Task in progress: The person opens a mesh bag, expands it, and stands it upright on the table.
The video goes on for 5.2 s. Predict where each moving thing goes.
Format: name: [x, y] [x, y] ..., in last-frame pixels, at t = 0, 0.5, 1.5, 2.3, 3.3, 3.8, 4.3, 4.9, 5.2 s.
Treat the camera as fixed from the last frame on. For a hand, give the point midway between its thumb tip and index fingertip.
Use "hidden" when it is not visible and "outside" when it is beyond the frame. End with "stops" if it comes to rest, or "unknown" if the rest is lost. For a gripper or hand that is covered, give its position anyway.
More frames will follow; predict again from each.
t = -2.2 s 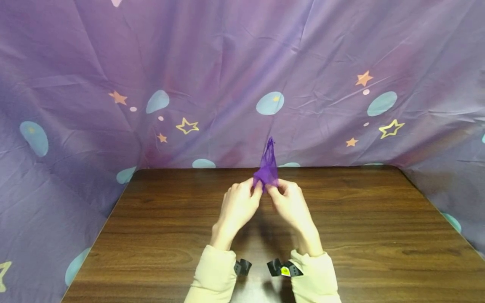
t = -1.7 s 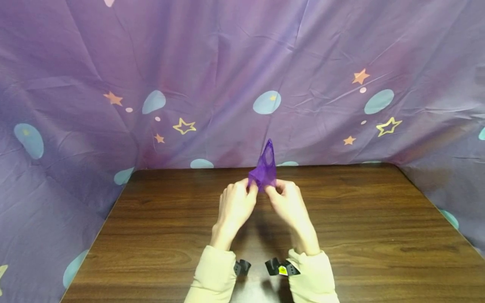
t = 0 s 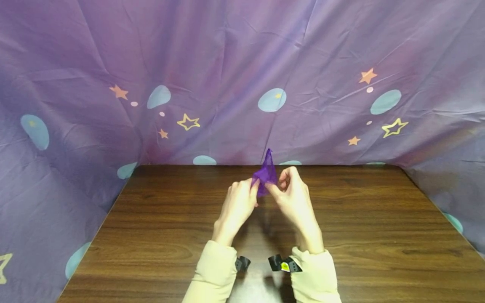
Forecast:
purple mesh bag: [266, 174] [267, 177] [273, 178] [269, 187] [267, 198] [266, 198] [266, 193] [270, 193] [267, 189]
left hand: [266, 184] [268, 189] [269, 178] [276, 185] [273, 188] [269, 185] [269, 183] [272, 183] [268, 178]

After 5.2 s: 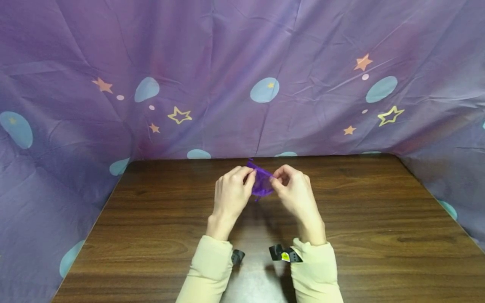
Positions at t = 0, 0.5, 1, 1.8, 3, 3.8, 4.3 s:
purple mesh bag: [261, 183] [260, 189] [259, 191] [259, 187] [256, 187] [256, 192] [258, 192]
right hand: [280, 178] [278, 183] [274, 180] [271, 174] [268, 174] [270, 181] [272, 182]

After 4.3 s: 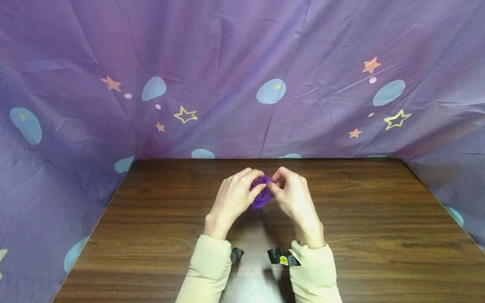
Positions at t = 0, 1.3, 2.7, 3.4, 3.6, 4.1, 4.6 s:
purple mesh bag: [262, 193] [265, 199] [264, 195] [262, 187] [262, 188] [260, 176] [264, 170]
left hand: [270, 180] [269, 187] [268, 184] [264, 180] [268, 181] [264, 168] [272, 174]
right hand: [277, 183] [276, 188] [281, 186] [280, 188] [279, 189] [277, 183] [282, 175]

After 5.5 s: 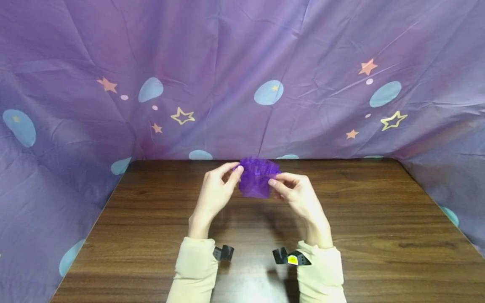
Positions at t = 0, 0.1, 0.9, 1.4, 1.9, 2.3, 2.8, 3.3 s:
purple mesh bag: [257, 178] [257, 178] [255, 198] [254, 201] [253, 200] [253, 201] [255, 200] [257, 200]
left hand: [248, 165] [249, 167] [253, 189] [251, 193] [248, 180] [259, 186] [258, 192] [264, 191]
right hand: [276, 181] [276, 182] [271, 196] [271, 199] [280, 189] [267, 187] [266, 195] [267, 192]

